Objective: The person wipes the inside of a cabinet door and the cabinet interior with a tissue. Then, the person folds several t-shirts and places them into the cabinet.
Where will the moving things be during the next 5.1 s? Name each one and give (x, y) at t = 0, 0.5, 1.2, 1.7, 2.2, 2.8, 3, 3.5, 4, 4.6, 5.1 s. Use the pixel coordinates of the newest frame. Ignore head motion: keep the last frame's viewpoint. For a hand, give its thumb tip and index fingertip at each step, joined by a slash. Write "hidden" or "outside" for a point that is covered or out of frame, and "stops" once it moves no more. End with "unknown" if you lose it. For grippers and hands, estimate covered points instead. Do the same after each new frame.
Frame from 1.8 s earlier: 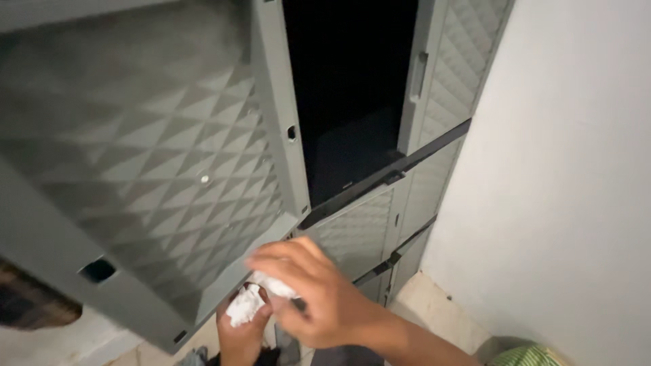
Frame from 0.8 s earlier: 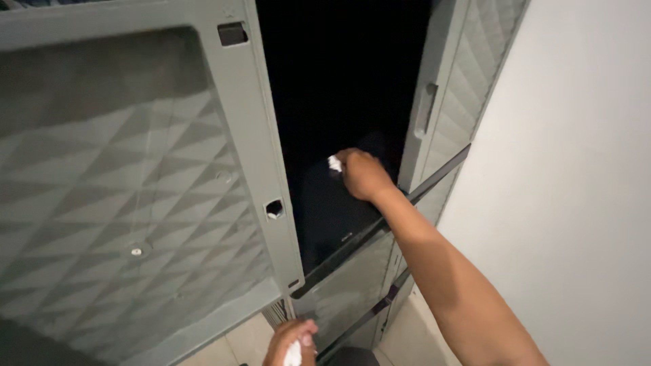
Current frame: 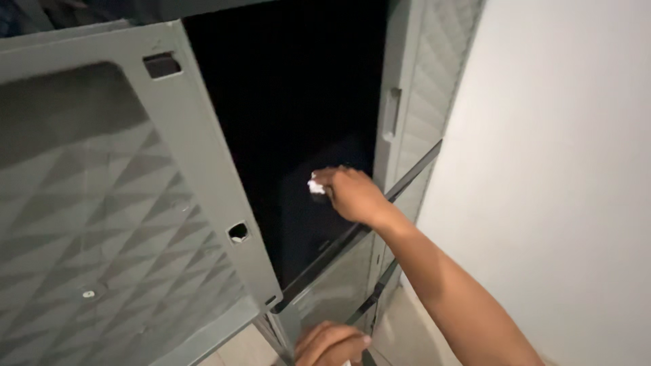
crumpled white tissue: (316, 185) (364, 185) (461, 211) (477, 249) (375, 308) outside outside outside outside outside outside
crumpled white tissue: (302, 267) (334, 187) (295, 215) (281, 250) (288, 297) (276, 351) outside outside hidden hidden hidden
gray quilted cabinet door: (427, 86) (403, 89) (463, 89) (483, 102) (464, 154) stops
left hand: (356, 349)/(359, 338) (337, 191)/(324, 150) (298, 216)/(296, 196) (285, 250)/(273, 224) (291, 296)/(274, 270) outside/(268, 329) outside outside outside outside outside
right hand: (326, 193)/(312, 185) (361, 200)/(361, 190) (479, 206)/(472, 198) (517, 237)/(505, 219) (415, 297)/(402, 291) outside outside outside outside outside outside

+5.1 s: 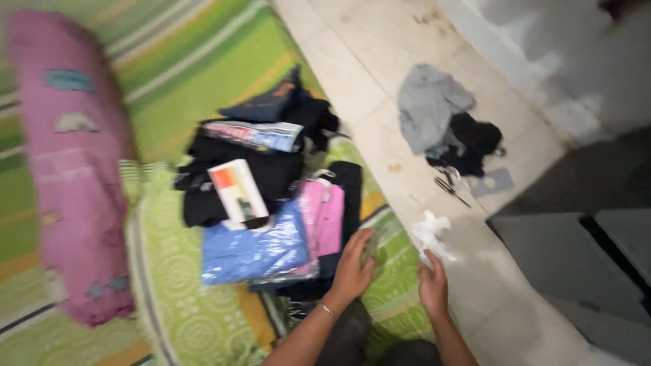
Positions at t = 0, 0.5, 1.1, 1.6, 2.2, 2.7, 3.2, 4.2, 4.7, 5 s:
small white and orange box: (238, 191) (238, 191) (244, 209) (272, 242) outside outside hidden outside hidden hidden
left hand: (369, 259)/(370, 231) (251, 216)/(233, 206) (243, 208)/(233, 206) (273, 245)/(271, 242) outside outside outside outside (458, 262)/(461, 228) (329, 264)/(327, 247)
right hand: (422, 265)/(425, 250) (313, 251)/(309, 236) (296, 264)/(299, 248) (288, 263)/(297, 250) outside outside outside outside (648, 307)/outside (421, 271)/(419, 258)

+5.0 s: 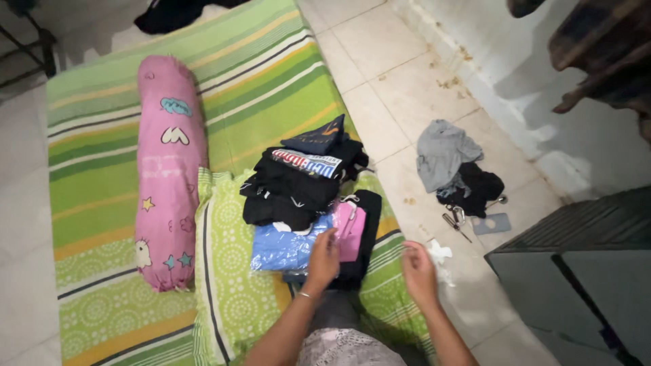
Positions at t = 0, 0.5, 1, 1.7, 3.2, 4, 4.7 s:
navy t-shirt with orange logo: (317, 136) (317, 136) (306, 135) (338, 215) outside outside outside
left hand: (334, 243)/(335, 229) (296, 168)/(297, 156) (300, 146)/(300, 146) (329, 232)/(330, 225) outside outside outside
right hand: (405, 255)/(404, 245) (352, 249)/(350, 243) (351, 236)/(348, 231) (355, 224)/(353, 218) outside unknown

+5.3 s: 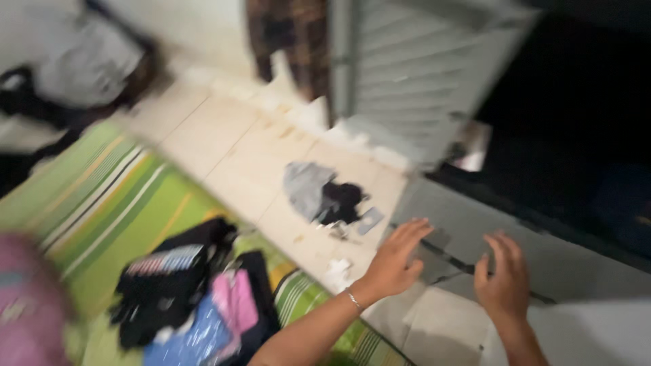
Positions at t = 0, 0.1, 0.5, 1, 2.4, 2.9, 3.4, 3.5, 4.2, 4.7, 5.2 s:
black t-shirt with portrait print: (168, 259) (168, 259) (168, 259) (209, 253) (250, 253) (275, 301) (388, 335) (420, 345) outside outside outside
left hand: (417, 263)/(430, 230) (360, 271)/(364, 239) (237, 283)/(224, 258) (221, 269)/(209, 252) (172, 245)/(177, 239) (207, 285)/(225, 284) (344, 272)/(356, 290) (372, 281)/(385, 303) outside outside outside
right hand: (483, 257)/(488, 239) (429, 266)/(431, 248) (296, 273)/(290, 259) (243, 279)/(237, 266) (244, 256)/(230, 265) (295, 287)/(290, 273) (415, 339)/(425, 320) (444, 352)/(458, 330) outside outside outside

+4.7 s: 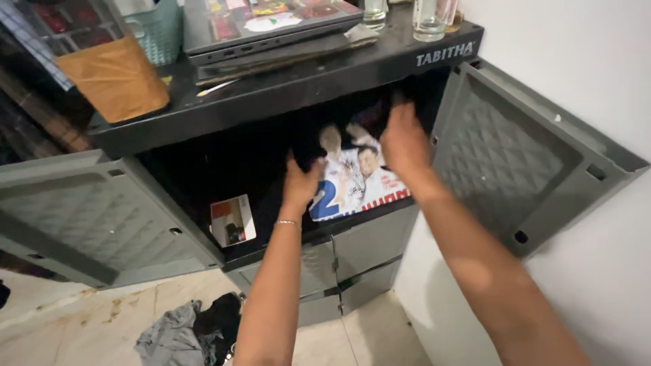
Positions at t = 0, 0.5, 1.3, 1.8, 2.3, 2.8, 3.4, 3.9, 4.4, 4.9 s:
black t-shirt with portrait print: (354, 173) (355, 162) (359, 144) (355, 146) hidden hidden hidden hidden hidden hidden
left hand: (322, 162)/(292, 146) (352, 186)/(341, 161) (359, 158)/(350, 138) (357, 170)/(349, 151) outside/(226, 357) outside outside outside outside outside
right hand: (389, 129)/(398, 97) (366, 175)/(365, 154) (366, 149)/(371, 131) (369, 156)/(370, 140) (332, 274)/(336, 257) outside outside outside outside outside

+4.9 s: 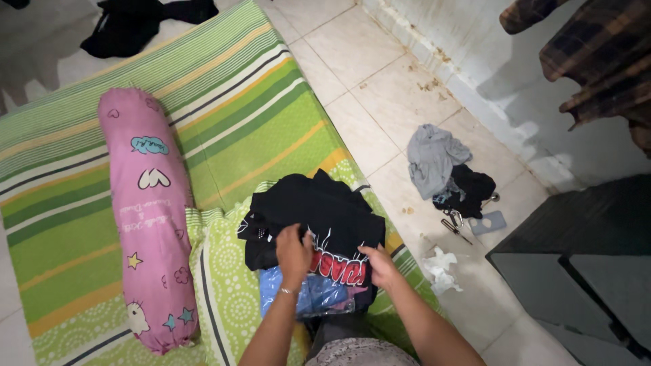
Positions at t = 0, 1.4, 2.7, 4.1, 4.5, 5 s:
black t-shirt with red lettering: (341, 244) (340, 249) (382, 224) (505, 333) outside outside
left hand: (313, 235)/(305, 228) (313, 248)/(318, 233) (324, 204)/(333, 195) (447, 267)/(457, 260) (538, 344)/(553, 328) outside
right hand: (359, 249)/(360, 241) (366, 252)/(361, 247) (415, 227)/(408, 216) (513, 340)/(496, 323) outside outside

